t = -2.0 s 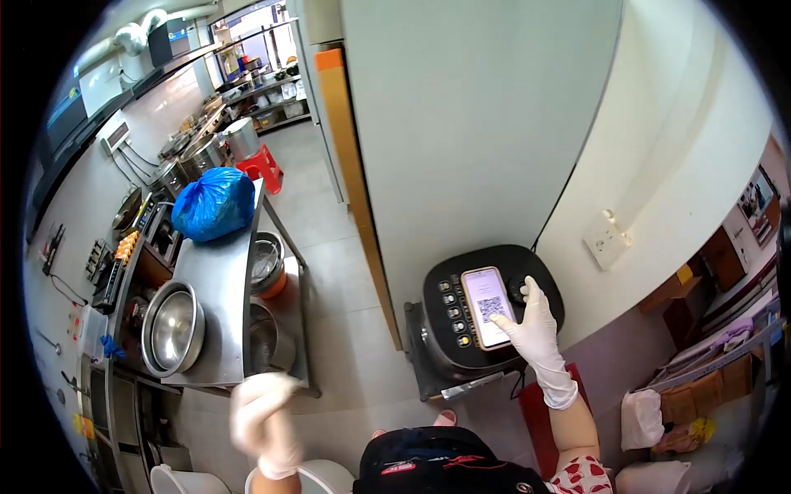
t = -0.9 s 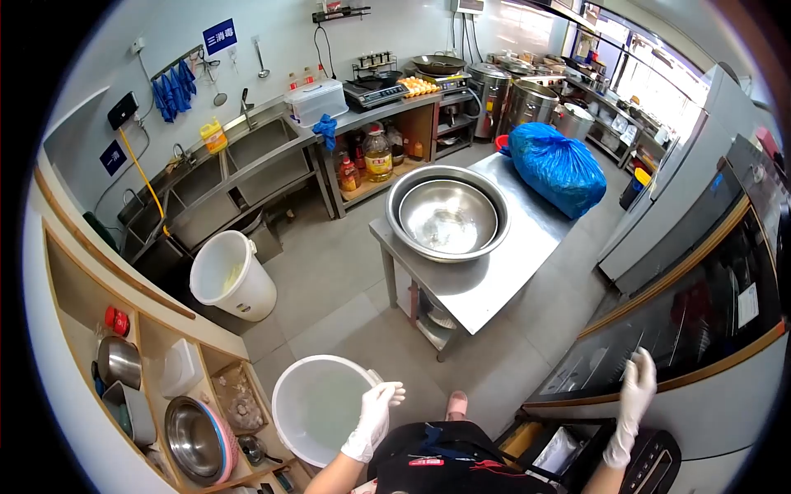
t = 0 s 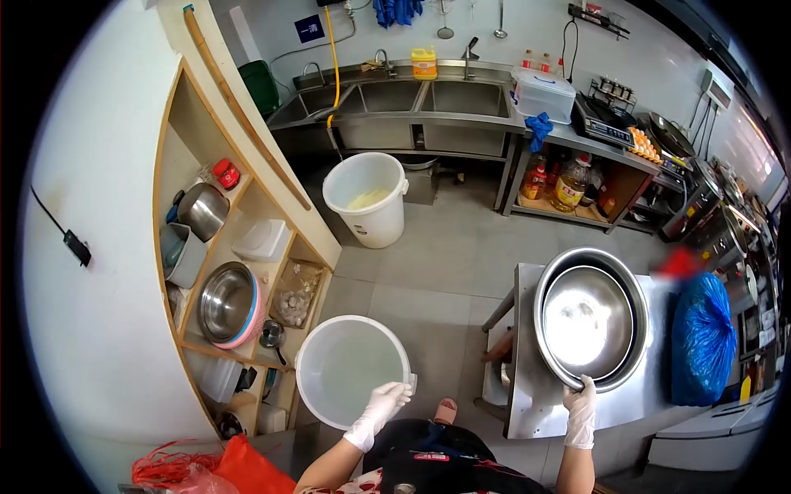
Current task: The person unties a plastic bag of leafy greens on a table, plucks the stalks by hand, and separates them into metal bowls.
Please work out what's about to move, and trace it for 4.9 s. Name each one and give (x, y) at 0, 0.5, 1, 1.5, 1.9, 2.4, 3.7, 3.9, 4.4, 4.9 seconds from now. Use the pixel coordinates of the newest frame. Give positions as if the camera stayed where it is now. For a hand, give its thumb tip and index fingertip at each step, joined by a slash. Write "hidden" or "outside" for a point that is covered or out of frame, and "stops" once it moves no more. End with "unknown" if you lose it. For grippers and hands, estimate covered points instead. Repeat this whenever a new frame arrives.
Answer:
large deep steel basin: (591, 320) (634, 343) (642, 342) stops
smaller shallow steel bowl: (587, 322) (629, 345) (641, 342) (641, 342) (641, 342) (641, 342) (641, 342) (641, 342) (636, 350) (659, 340)
left hand: (401, 385)/(409, 388) (423, 356)/(430, 359) (474, 292)/(479, 298) (435, 196)/(439, 202) (431, 179)/(435, 185) (434, 143)/(438, 148) (587, 175)/(585, 181) (607, 195)/(605, 201) (640, 240)/(636, 247) (666, 287)/(654, 293)
right hand: (582, 374)/(580, 372) (615, 392)/(614, 392) (595, 402)/(579, 398) (541, 258)/(531, 254) (529, 239)/(518, 242) (533, 174)/(524, 176) (623, 358)/(620, 372) (624, 366)/(620, 380) (615, 386)/(605, 392) (615, 350)/(613, 357)

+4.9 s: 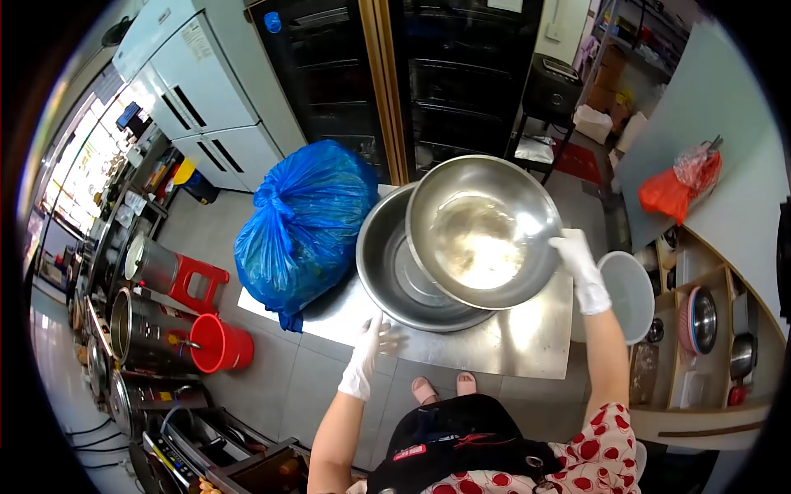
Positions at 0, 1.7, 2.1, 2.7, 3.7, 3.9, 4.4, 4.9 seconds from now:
smaller shallow steel bowl: (483, 232) outside hidden hidden outside (600, 471) (497, 380) (449, 343)
left hand: (379, 311)/(380, 318) (515, 292)/(509, 289) (570, 368)/(554, 356) (578, 376)/(564, 367) (430, 296)/(422, 296) (442, 337)/(444, 333) (414, 385)/(418, 391) (391, 370)/(394, 371)
right hand: (551, 242)/(546, 240) outside unknown

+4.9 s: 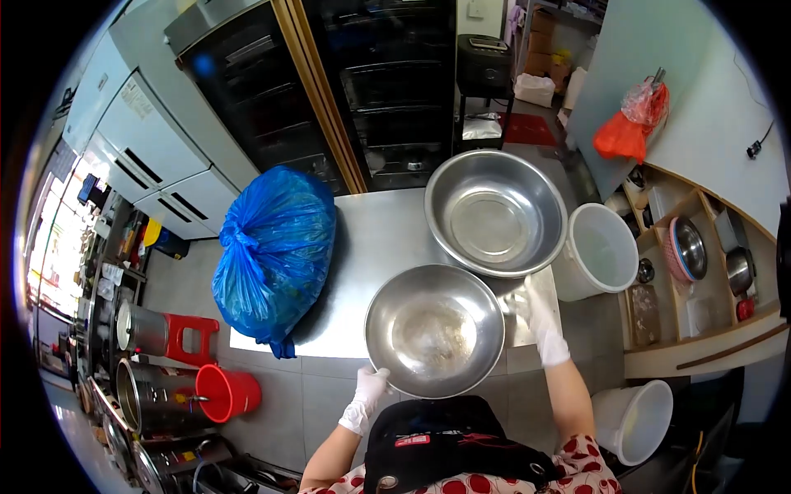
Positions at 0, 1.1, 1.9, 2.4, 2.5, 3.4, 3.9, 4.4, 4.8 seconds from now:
large deep steel basin: (496, 214) (489, 201) stops
smaller shallow steel bowl: (435, 331) (444, 304) stops
blue plastic bag of leafy greens: (274, 254) (274, 254) (264, 252) (257, 251) (254, 251) (271, 251) (247, 253) (276, 262) (271, 263)
left hand: (387, 371)/(390, 371) (234, 310)/(230, 305) (238, 242)/(235, 235) (237, 242)/(235, 239) (238, 243)/(236, 240) (192, 277)/(194, 279) (208, 269)/(204, 260) (231, 354)/(234, 340) (223, 326)/(210, 321)
right hand: (524, 280)/(518, 286) (515, 200)/(516, 191) (249, 257)/(254, 257) (233, 262)/(222, 253) (228, 281)/(212, 271) (310, 153)/(310, 151) (230, 247)/(225, 239) (319, 279)/(330, 267) (265, 219)/(266, 215)

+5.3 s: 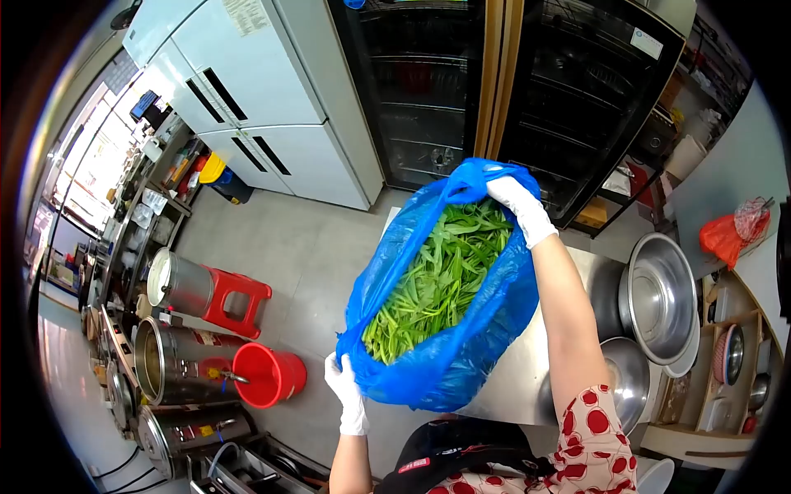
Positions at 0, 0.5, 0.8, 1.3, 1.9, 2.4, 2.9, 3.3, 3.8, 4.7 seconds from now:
blue plastic bag of leafy greens: (440, 287) (434, 278) (426, 276) (449, 291) (469, 303) (473, 308) (472, 306) (478, 307) (497, 318) (499, 317)
left hand: (346, 354)/(347, 353) (342, 343)/(341, 343) (347, 333)/(348, 315) (357, 344)/(352, 332) (329, 318)/(314, 300) (387, 407)/(398, 402) (358, 352)/(365, 347) (375, 332)/(391, 318) (370, 379)/(362, 369) (498, 373)/(505, 363)
right hand: (468, 175)/(469, 177) (439, 166)/(442, 171) (440, 159)/(450, 163) (526, 206)/(519, 212) (573, 267)/(570, 259) (536, 365)/(539, 364) (554, 323)/(557, 322) (567, 277)/(563, 287) (583, 283)/(585, 278) (531, 294)/(554, 285)

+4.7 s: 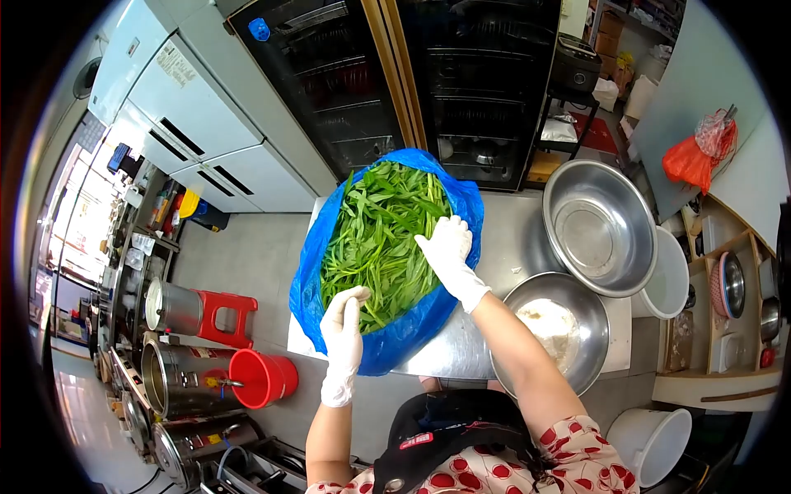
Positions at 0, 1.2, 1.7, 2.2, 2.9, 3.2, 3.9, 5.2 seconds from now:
bunch of green stalks: hidden (346, 270) (338, 251) (370, 304) (370, 304) (370, 304) hidden hidden
single leafy green stalk: hidden hidden hidden hidden (393, 283) (392, 262) (409, 273) (455, 277)
left hand: (353, 299)/(362, 291) (301, 250)/(301, 234) (270, 251)/(269, 234) (305, 310)/(297, 293) (325, 310)/(325, 301) (303, 302)/(305, 299) (351, 322)/(349, 318) (419, 340)/(414, 337)
right hand: (422, 238)/(446, 226) (365, 293)/(362, 254) (388, 257)/(378, 245) (417, 295)/(399, 264) (451, 295)/(449, 287) (467, 299)/(465, 292) (437, 318)/(433, 311) (437, 346)/(432, 331)

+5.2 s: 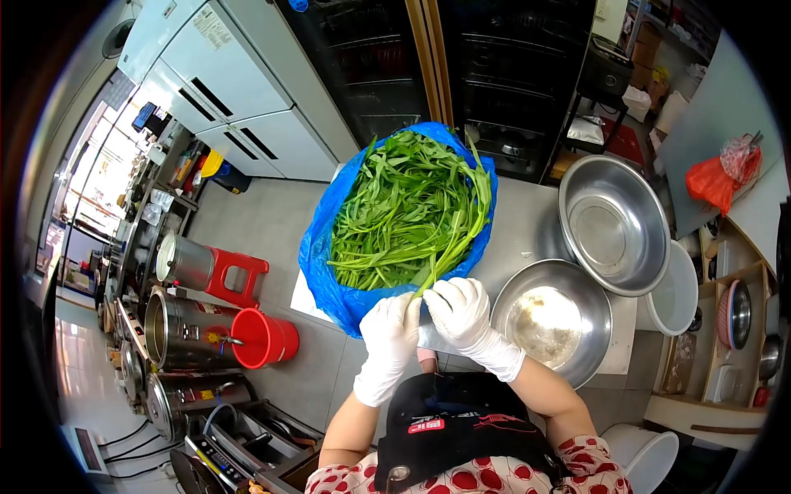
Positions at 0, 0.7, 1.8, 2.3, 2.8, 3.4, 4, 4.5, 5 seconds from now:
single leafy green stalk: (460, 241) (463, 239) (428, 221) (455, 240) (467, 235) (471, 256) (512, 269) (530, 290) (536, 273)
left hand: (416, 300)/(411, 295) (421, 294)/(424, 298) (380, 278)/(395, 289) (411, 291)/(419, 297) (427, 297)/(431, 297) (413, 309)/(412, 302) (417, 317)/(414, 310) (445, 315)/(450, 314) (474, 315)/(476, 314)
right hand: (434, 308)/(429, 290) (431, 299)/(434, 293) (481, 265)/(482, 261) (439, 296)/(436, 280) (441, 297)/(442, 286) (456, 287)/(448, 268) (431, 319)/(430, 311) (455, 316)/(458, 308) (575, 242)/(565, 241)

